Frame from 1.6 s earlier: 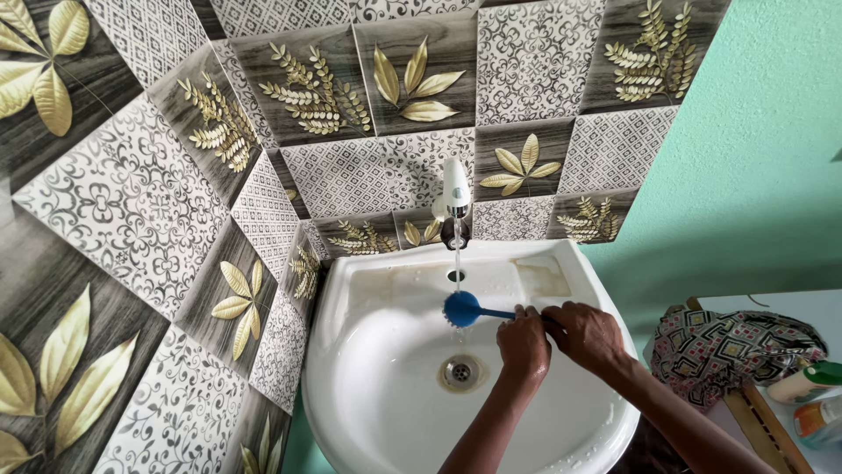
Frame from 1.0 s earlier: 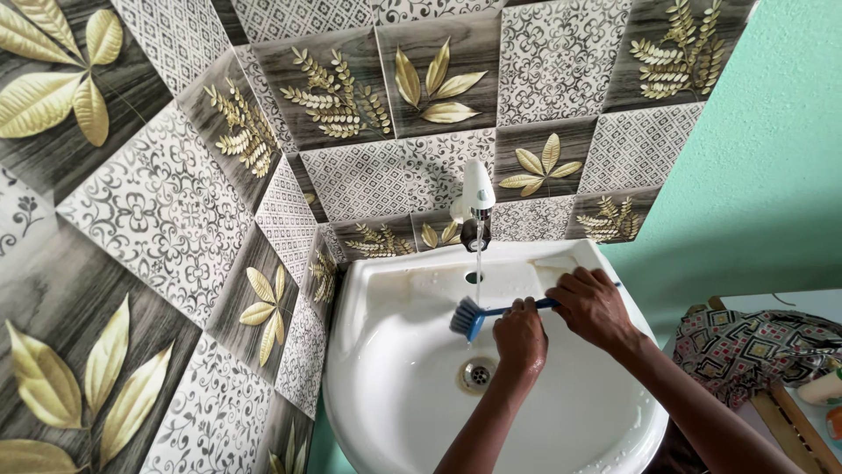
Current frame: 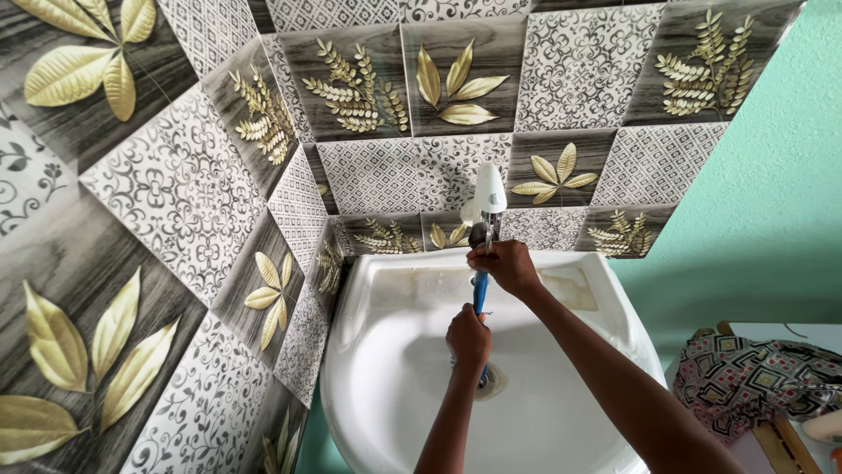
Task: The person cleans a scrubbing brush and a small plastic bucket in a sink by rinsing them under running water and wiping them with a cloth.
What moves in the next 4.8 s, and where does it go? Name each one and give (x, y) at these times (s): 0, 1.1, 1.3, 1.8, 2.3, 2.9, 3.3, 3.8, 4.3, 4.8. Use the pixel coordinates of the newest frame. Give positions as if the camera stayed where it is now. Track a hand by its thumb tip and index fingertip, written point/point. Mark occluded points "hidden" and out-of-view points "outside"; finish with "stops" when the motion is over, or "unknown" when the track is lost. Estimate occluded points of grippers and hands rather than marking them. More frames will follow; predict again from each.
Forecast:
blue long-handled scrubbing brush: (475, 315) (491, 306) (491, 310) (503, 292) (521, 257) (531, 282) (488, 333) (466, 338) (462, 341) (483, 331)
left hand: (481, 314)/(476, 318) (486, 266)/(489, 268) (488, 266)/(494, 268) (504, 301)/(503, 289) (519, 264)/(521, 253) (526, 288)/(528, 278) (490, 336)/(487, 333) (468, 341)/(468, 337) (462, 347)/(464, 345) (484, 338)/(485, 331)
right hand: (474, 261)/(472, 258) (478, 252)/(475, 246) (483, 253)/(480, 246) (532, 229)/(531, 223) (586, 200)/(585, 193) (595, 229)/(596, 224) (489, 269)/(484, 264) (488, 249)/(475, 254) (480, 259)/(479, 262) (513, 273)/(506, 270)

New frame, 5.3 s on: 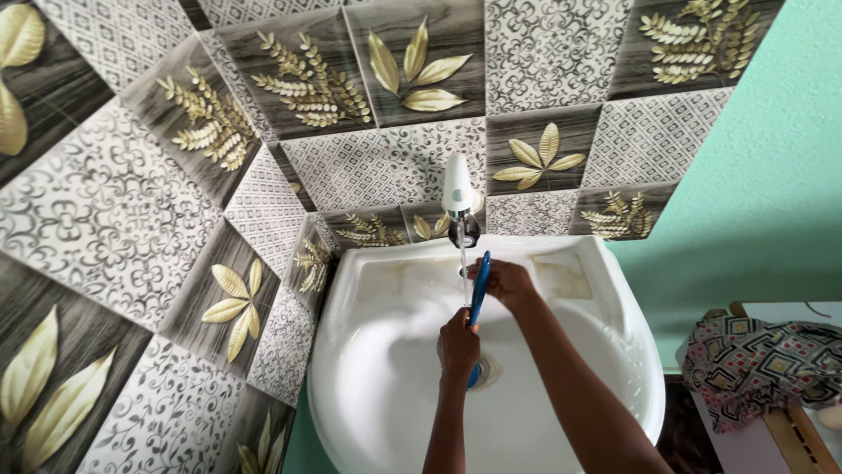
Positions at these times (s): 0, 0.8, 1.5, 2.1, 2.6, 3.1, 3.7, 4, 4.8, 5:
blue long-handled scrubbing brush: (474, 319) (470, 318) (494, 319) (520, 316) (502, 332) (479, 339) (536, 302) (564, 280) (545, 274) (549, 277)
left hand: (473, 325)/(474, 318) (468, 319)/(473, 317) (493, 322)/(494, 319) (518, 323)/(517, 313) (507, 335)/(501, 332) (484, 338)/(478, 342) (536, 309)/(535, 294) (565, 289)/(569, 271) (551, 280)/(551, 266) (544, 280)/(546, 262)
right hand: (492, 262)/(479, 262) (476, 273)/(457, 275) (509, 289)/(512, 276) (551, 288)/(559, 283) (511, 301)/(519, 294) (476, 318)/(484, 308) (559, 278)/(566, 281) (605, 266)/(609, 268) (584, 294)/(572, 295) (583, 296)/(571, 295)

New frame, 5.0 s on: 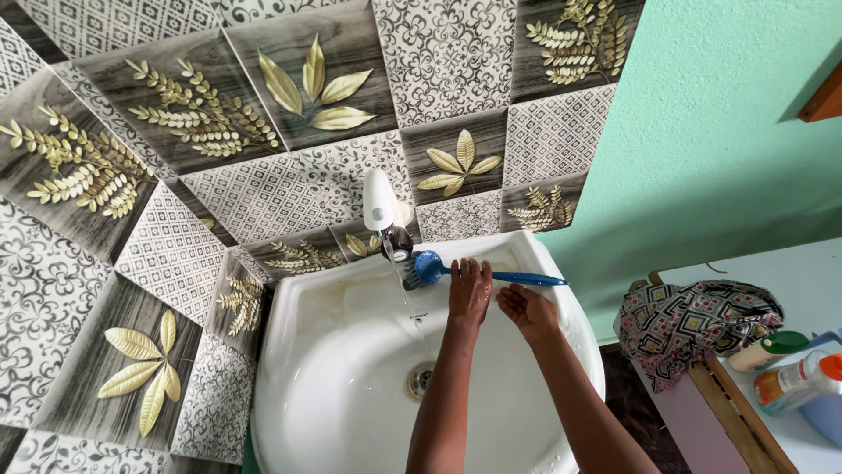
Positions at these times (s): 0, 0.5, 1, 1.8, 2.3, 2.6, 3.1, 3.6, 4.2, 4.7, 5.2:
small lavender plastic bucket: (826, 408) (826, 408) (826, 408) (826, 408) (826, 408) (826, 408) (826, 408) (826, 408) (826, 408) (826, 408) outside
left hand: (483, 278)/(482, 260) (429, 319)/(431, 319) (395, 307)/(399, 303) (430, 342)/(416, 336) (445, 372)/(424, 361) (467, 356)/(432, 340) (485, 325)/(455, 311) (571, 260)/(539, 240) outside/(841, 234) outside outside
right hand: (522, 287)/(511, 287) (447, 316)/(443, 314) (399, 307)/(398, 307) (433, 349)/(431, 335) (454, 383)/(447, 352) (467, 366)/(470, 325) (495, 335)/(500, 295) (580, 275)/(591, 237) outside outside outside

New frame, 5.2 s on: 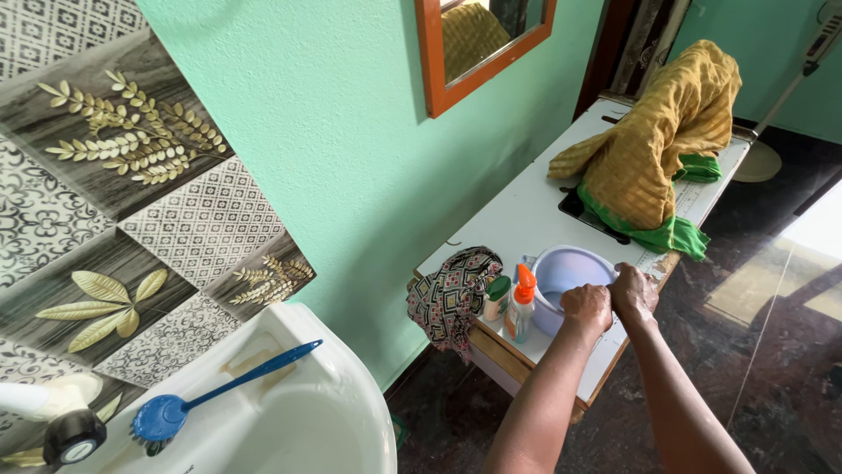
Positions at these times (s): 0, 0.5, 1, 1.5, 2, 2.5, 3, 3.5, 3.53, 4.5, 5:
small lavender plastic bucket: (572, 290) (588, 298) (640, 347) (577, 398) (415, 335) outside outside outside outside outside outside
left hand: (598, 309)/(596, 308) (603, 326)/(605, 329) (657, 375)/(645, 378) (620, 449)/(620, 437) (433, 396)/(418, 365) outside outside outside outside outside outside
right hand: (607, 286)/(617, 267) (620, 305)/(641, 292) (696, 351)/(702, 326) (627, 377)/(632, 372) (450, 296)/(456, 285) (236, 397)/(238, 381) (186, 447)/(193, 436) (165, 455)/(170, 439) (165, 455)/(169, 439) (155, 455)/(148, 441) (184, 464)/(185, 443)

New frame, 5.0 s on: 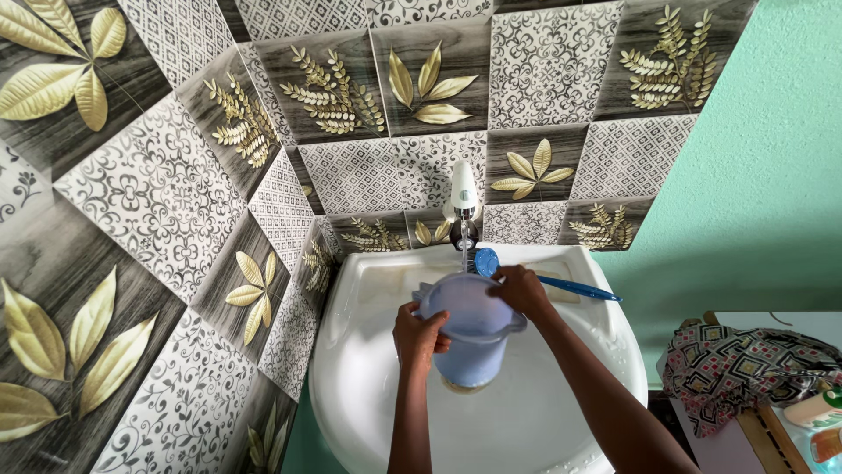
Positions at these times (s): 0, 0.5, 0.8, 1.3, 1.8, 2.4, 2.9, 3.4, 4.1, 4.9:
small lavender plastic bucket: (470, 327) (476, 335) (475, 328) (470, 323) (476, 353) stops
left hand: (447, 311)/(425, 308) (465, 236)/(447, 243) (483, 231)/(453, 250) (480, 234)/(450, 252) (478, 248)/(460, 272) (451, 230)/(455, 252) (463, 224)/(460, 242) (460, 226)/(461, 239) (462, 221)/(461, 242) (464, 224)/(458, 246)
right hand: (490, 293)/(494, 282) (493, 298)/(491, 291) (486, 289)/(485, 281) (479, 283)/(476, 273) (476, 322)/(475, 313) (484, 230)/(479, 242) (476, 229)/(475, 238) stops

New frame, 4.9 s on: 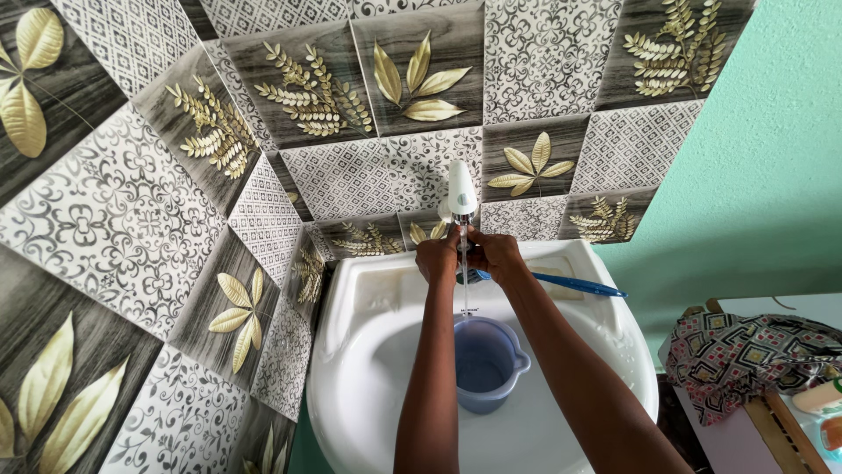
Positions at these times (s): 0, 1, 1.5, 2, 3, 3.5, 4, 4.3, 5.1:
small lavender plastic bucket: (484, 363) (484, 363) (479, 364) (476, 365) (482, 344) (439, 347) (367, 333) (350, 309) (381, 291)
left hand: (460, 226)/(455, 249) (453, 280)/(468, 287) (464, 326)/(459, 322) (440, 349)/(426, 341) (438, 318)/(441, 325) (426, 309)/(420, 312) (370, 287)/(351, 291) (356, 267)/(335, 270) (388, 252)/(369, 253)
right hand: (470, 227)/(469, 241) (459, 281)/(455, 297) (472, 334)/(468, 326) (489, 393)/(461, 387) (495, 326)/(483, 324) (486, 340)/(475, 334) (409, 333)/(410, 323) (389, 313)/(394, 312) (415, 301)/(421, 299)

